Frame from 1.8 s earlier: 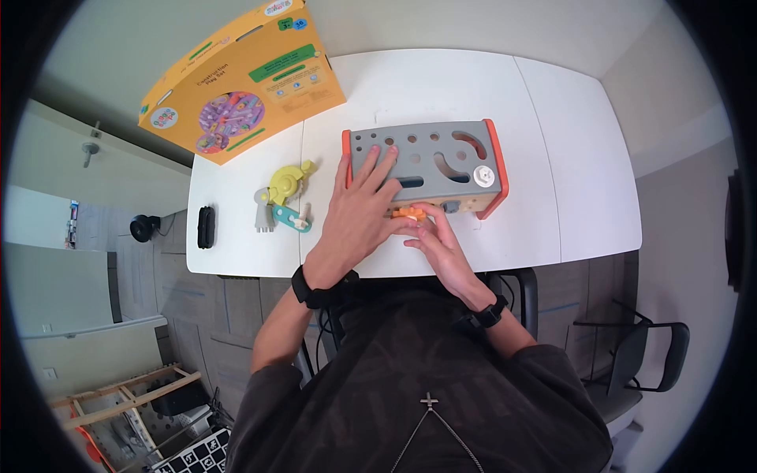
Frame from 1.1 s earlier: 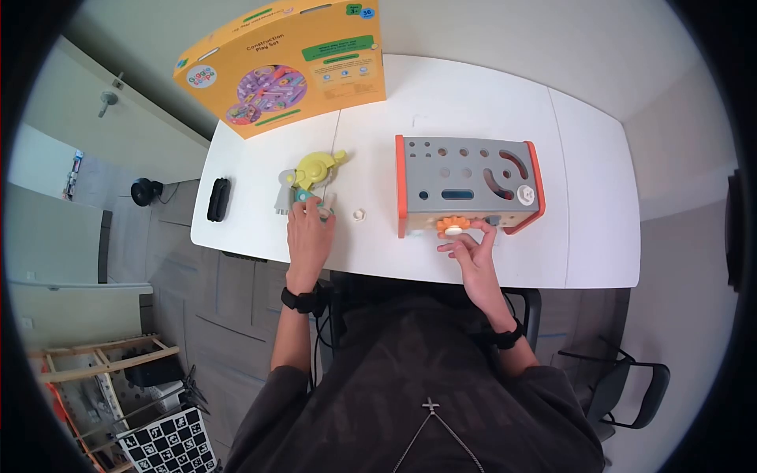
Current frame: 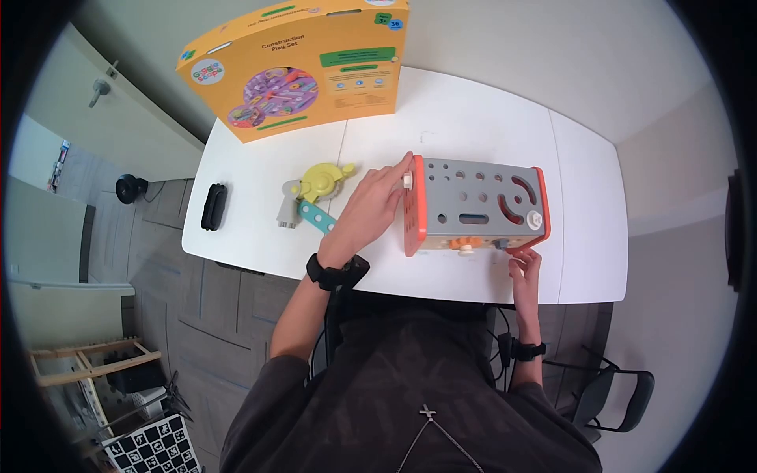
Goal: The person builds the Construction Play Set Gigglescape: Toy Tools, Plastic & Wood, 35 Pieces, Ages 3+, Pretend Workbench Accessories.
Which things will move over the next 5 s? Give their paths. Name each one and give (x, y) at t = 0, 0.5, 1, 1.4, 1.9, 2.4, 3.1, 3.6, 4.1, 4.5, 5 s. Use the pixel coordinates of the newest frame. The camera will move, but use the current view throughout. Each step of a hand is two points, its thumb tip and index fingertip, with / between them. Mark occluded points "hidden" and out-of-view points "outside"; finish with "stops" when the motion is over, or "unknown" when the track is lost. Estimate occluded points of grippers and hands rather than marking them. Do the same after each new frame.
toy workbench with orange ends: (477, 205) (479, 210) (482, 244) (475, 236) (468, 222) (477, 216) (477, 205) (475, 205) (474, 211) (474, 214) (479, 217)
white toy bolt: (408, 181) (414, 212) (418, 240) (420, 244) (422, 231) (422, 231) (422, 231) (422, 231) (421, 229) (421, 232) hidden
white toy nut: (367, 231) (367, 231) (367, 231) (367, 231) (367, 226) (466, 216) (465, 218) (458, 223) (439, 229) (428, 229) (428, 230)
left hand: (400, 189)/(410, 157) (405, 161)/(419, 156) (397, 224)/(406, 220) (397, 233)/(394, 224) (367, 230)/(358, 220) (455, 226)/(462, 208) (451, 233)/(462, 214) (432, 217)/(403, 166) (430, 194)/(410, 176) (424, 205)/(405, 179) (427, 227)/(404, 188)
right hand: (511, 261)/(522, 247) (517, 251)/(521, 244) (543, 248)/(538, 238) (539, 215)/(533, 210) (535, 207)/(536, 190) (534, 201)/(535, 185) (459, 226)/(467, 233) (458, 229)/(461, 226) (440, 235)/(442, 227) (431, 236)/(434, 233) (425, 233)/(425, 229)

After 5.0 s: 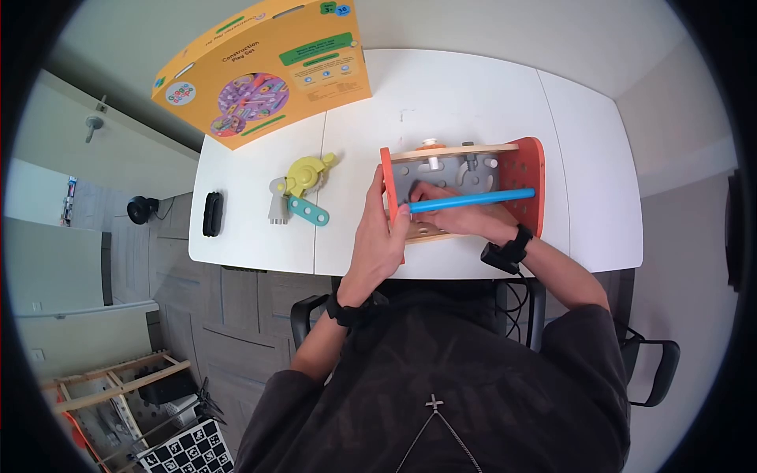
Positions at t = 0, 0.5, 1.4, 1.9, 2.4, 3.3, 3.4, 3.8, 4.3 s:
right hand: (411, 213)/(412, 208) (409, 199)/(414, 201) (403, 200)/(409, 202) (399, 209)/(408, 205) (403, 207)/(413, 201) (401, 202)/(410, 202) (401, 198)/(409, 200) (400, 212)/(404, 207) (401, 204)/(412, 209)

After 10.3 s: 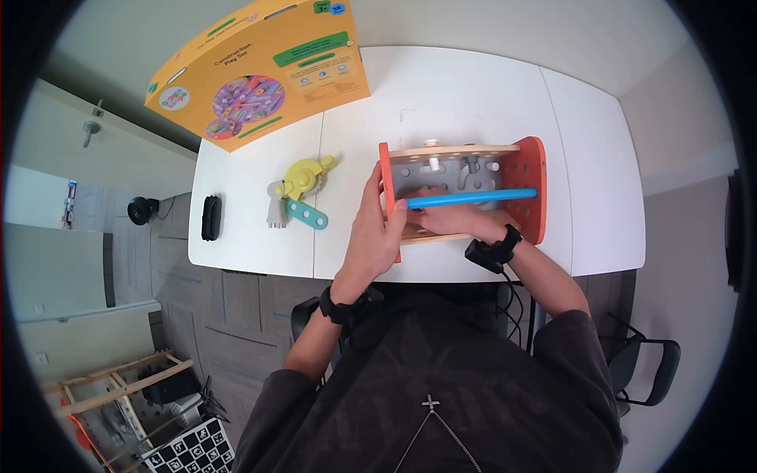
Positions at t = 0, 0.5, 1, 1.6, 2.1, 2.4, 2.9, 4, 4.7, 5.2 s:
toy workbench with orange ends: (461, 192) (462, 197) (460, 192) (444, 175) (441, 161) (439, 173) (431, 175) (430, 182) stops
lime green toy circular saw: (300, 180) (300, 180) (300, 180) (300, 180) (300, 180) (300, 180) (300, 180) (281, 96) (375, 158) (361, 166)
left hand: (402, 203)/(379, 168) (401, 211)/(378, 171) (392, 224)/(374, 180) (359, 192)/(371, 187) (362, 207)/(360, 172) (367, 237)/(361, 202) (369, 239)/(365, 212) (312, 120)/(301, 104) (369, 150)/(361, 113) (365, 154)/(361, 116)
right hand: (400, 217)/(403, 214) (405, 219)/(407, 212) (546, 190)/(545, 169) (534, 177)/(510, 163) (527, 196)/(514, 167) (515, 220)/(511, 194) (498, 216)/(490, 197) (539, 175)/(525, 145) (435, 146)/(408, 125) (410, 146)/(369, 112)

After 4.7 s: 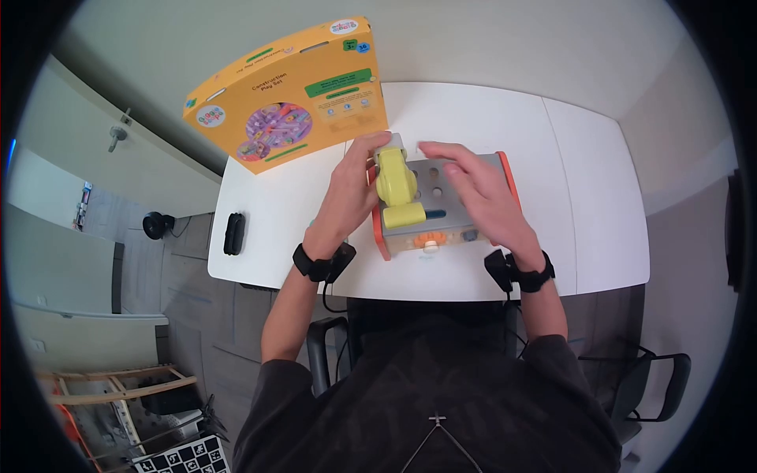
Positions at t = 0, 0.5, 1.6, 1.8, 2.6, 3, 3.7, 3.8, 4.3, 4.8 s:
lime green toy circular saw: (396, 181) (385, 186) (390, 185) (390, 185) (390, 185) (390, 185) (391, 187) (390, 187) (391, 190) (394, 199)
teal strip with holes: (333, 236) (333, 236) (333, 236) (328, 234) (318, 219) (373, 217) (390, 223) (390, 224) (384, 216) (394, 219)
left hand: (391, 174)/(385, 140) (388, 177)/(385, 143) (330, 210)/(344, 172) (311, 249)/(323, 225) (306, 224)/(301, 212) (359, 226)/(364, 208) (382, 227)/(382, 206) (382, 226)/(383, 206) (381, 225)/(383, 204) (381, 236)/(372, 186)
right hand: (448, 167)/(426, 150) (427, 169)/(393, 139) (429, 177)/(402, 149) (446, 198)/(427, 173) (461, 203)/(441, 191) (450, 199)/(431, 215) (428, 201)/(427, 237) (420, 205)/(422, 240) (408, 221)/(415, 254) (408, 247)/(417, 273)

